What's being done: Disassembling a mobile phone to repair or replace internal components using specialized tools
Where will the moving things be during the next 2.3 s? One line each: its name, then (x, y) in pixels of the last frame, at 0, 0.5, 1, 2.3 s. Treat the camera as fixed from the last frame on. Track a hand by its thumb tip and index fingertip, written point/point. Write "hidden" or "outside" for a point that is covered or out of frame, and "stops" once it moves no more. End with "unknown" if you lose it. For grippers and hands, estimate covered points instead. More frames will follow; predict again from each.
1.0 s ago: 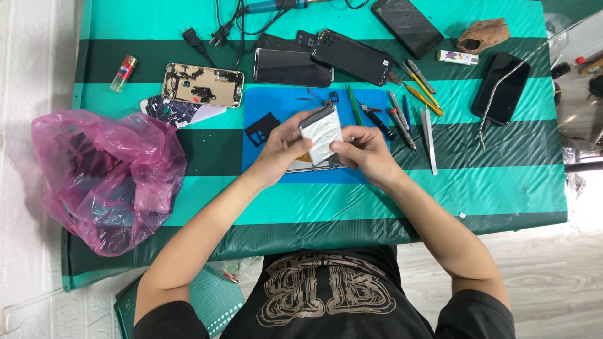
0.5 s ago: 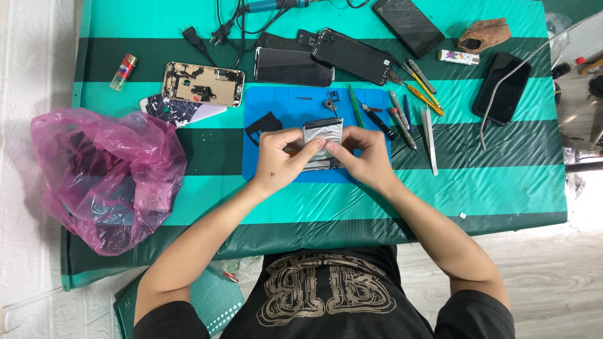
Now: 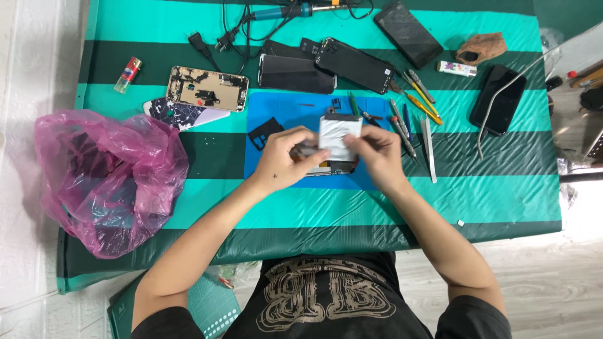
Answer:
silver phone battery: (339, 137) (376, 114) (299, 98) (140, 59)
left hand: (329, 152)/(323, 149) (322, 150)/(322, 134) (287, 119)/(293, 123) (136, 76)/(132, 81)
right hand: (345, 138)/(347, 142) (383, 110)/(378, 109) (351, 135)/(344, 128) (348, 139)/(343, 133)

